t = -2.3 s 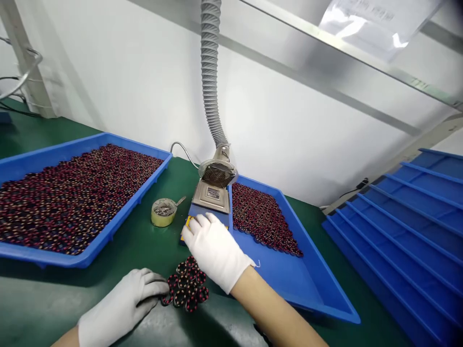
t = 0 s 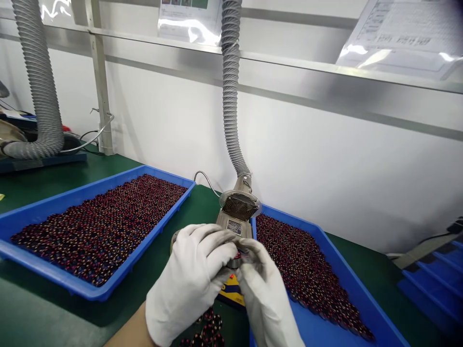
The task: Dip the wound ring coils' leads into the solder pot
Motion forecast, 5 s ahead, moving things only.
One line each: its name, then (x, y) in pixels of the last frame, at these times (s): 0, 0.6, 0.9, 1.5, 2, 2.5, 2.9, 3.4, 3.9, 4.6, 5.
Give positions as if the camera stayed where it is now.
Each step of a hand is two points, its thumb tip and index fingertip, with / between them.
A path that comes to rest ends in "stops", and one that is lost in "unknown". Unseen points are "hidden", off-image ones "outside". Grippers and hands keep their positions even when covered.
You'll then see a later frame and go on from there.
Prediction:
red and copper wound ring coil: (234, 259) (224, 261) (222, 263) (224, 265) (223, 259) (227, 257) (233, 256) (223, 267) (225, 266) (227, 263) (233, 253)
left hand: (230, 259)/(239, 253) (212, 239)/(217, 244) (229, 257)/(235, 256) (232, 259)/(239, 256) (224, 250)/(229, 255) (214, 238)/(216, 241) (236, 265)/(241, 245) (220, 244)/(219, 248) (210, 239)/(209, 235) (217, 257)/(224, 242) (200, 233)/(204, 234)
right hand: (244, 258)/(245, 241) (232, 260)/(232, 246) (231, 256)/(232, 244) (230, 257)/(231, 246) (228, 257)/(231, 249) (235, 256)/(233, 244) (242, 253)/(237, 240) (232, 265)/(231, 247) (233, 266)/(234, 254) (233, 262)/(232, 252) (226, 259)/(242, 267)

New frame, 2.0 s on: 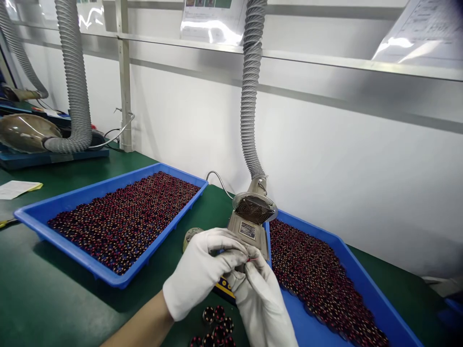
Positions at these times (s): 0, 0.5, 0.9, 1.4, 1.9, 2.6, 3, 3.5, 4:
red and copper wound ring coil: (242, 262) (246, 261) (253, 260) (243, 271) (246, 270) (246, 266) (251, 256) (253, 263) (248, 266)
left hand: (245, 254)/(251, 259) (234, 240)/(237, 244) (256, 270)/(263, 250) (242, 247)/(241, 251) (231, 240)/(231, 236) (237, 259)/(245, 245) (222, 234)/(227, 235) (228, 228)/(228, 226) (242, 243)/(237, 226)
right hand: (248, 261)/(250, 253) (256, 260)/(253, 248) (263, 258)/(257, 244) (254, 269)/(252, 251) (255, 271)/(255, 259) (255, 267)/(253, 257) (245, 263)/(262, 272) (242, 270)/(254, 278) (239, 271)/(250, 280)

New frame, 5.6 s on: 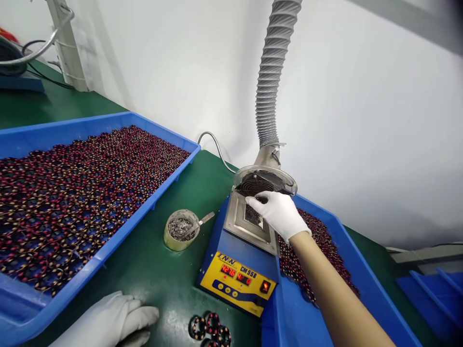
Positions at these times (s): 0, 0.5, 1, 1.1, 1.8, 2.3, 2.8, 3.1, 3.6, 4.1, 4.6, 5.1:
red and copper wound ring coil: (259, 201) (261, 197) (288, 192) (302, 203) (298, 246) (267, 219) (264, 219) (271, 215) (305, 208) (354, 328) outside (322, 309)
right hand: (249, 197)/(251, 200) (250, 193)/(254, 197) (278, 188)/(277, 192) (297, 199)/(292, 195) (295, 251)/(285, 239) (271, 222)/(257, 219) (267, 221)/(256, 219) (274, 216)/(263, 212) (300, 209)/(295, 203) outside outside (323, 292)/(319, 279)

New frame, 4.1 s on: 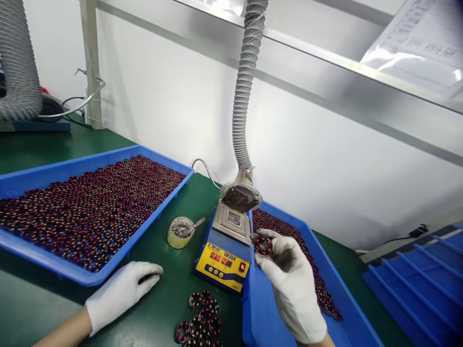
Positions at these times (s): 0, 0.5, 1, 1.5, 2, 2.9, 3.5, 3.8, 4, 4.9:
red and copper wound ring coil: (263, 245) (292, 270) (282, 280) hidden hidden hidden hidden hidden hidden hidden
red and copper wound ring coil: (195, 300) (195, 300) (195, 300) (195, 300) (220, 254) (262, 254) (259, 247) (254, 250) (259, 245) (254, 245)
left hand: (159, 276)/(163, 273) (159, 274)/(161, 270) (162, 273)/(162, 268) (165, 290)/(172, 280) (219, 262)/(221, 261) (273, 264)/(271, 248) (262, 252)/(275, 242) (253, 238)/(259, 245) (262, 255)/(266, 233) (256, 244)/(257, 233)
right hand: (257, 254)/(274, 254) (285, 273)/(294, 262) (281, 267)/(280, 260) (277, 258)/(272, 251) (291, 251)/(286, 235) (276, 262)/(271, 250) (275, 249)/(265, 232) (266, 252)/(260, 236) (272, 248)/(262, 233) (267, 248)/(258, 234)

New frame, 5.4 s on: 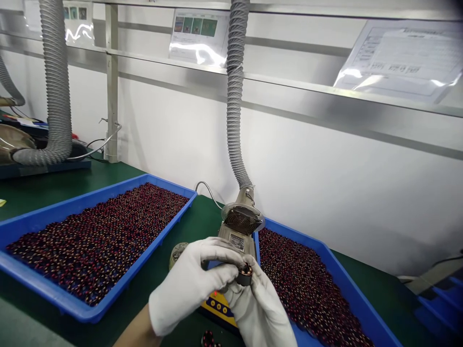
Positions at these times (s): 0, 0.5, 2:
left hand: (237, 270)/(244, 264) (237, 269)/(241, 259) (236, 253)/(232, 237)
right hand: (251, 272)/(248, 259) (253, 275)/(248, 260) (234, 279)/(238, 295)

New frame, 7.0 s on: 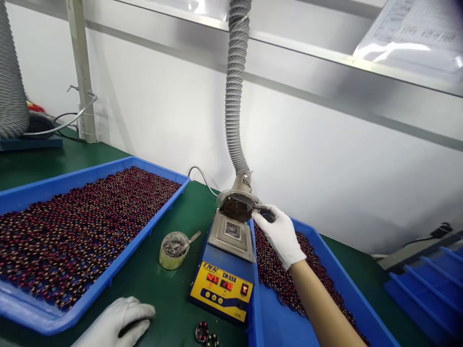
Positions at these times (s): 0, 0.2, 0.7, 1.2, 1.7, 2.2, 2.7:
red and copper wound ring coil: (260, 210) (263, 218) (305, 272) (279, 290) hidden hidden hidden
red and copper wound ring coil: (202, 332) (202, 332) (202, 332) (202, 332) (197, 329) (192, 327) (299, 310)
right hand: (253, 212)/(255, 208) (259, 218)/(257, 215) (296, 272)/(296, 263) (274, 296)/(276, 291) (300, 313)/(303, 297) (305, 311)/(301, 299) (321, 310)/(307, 295)

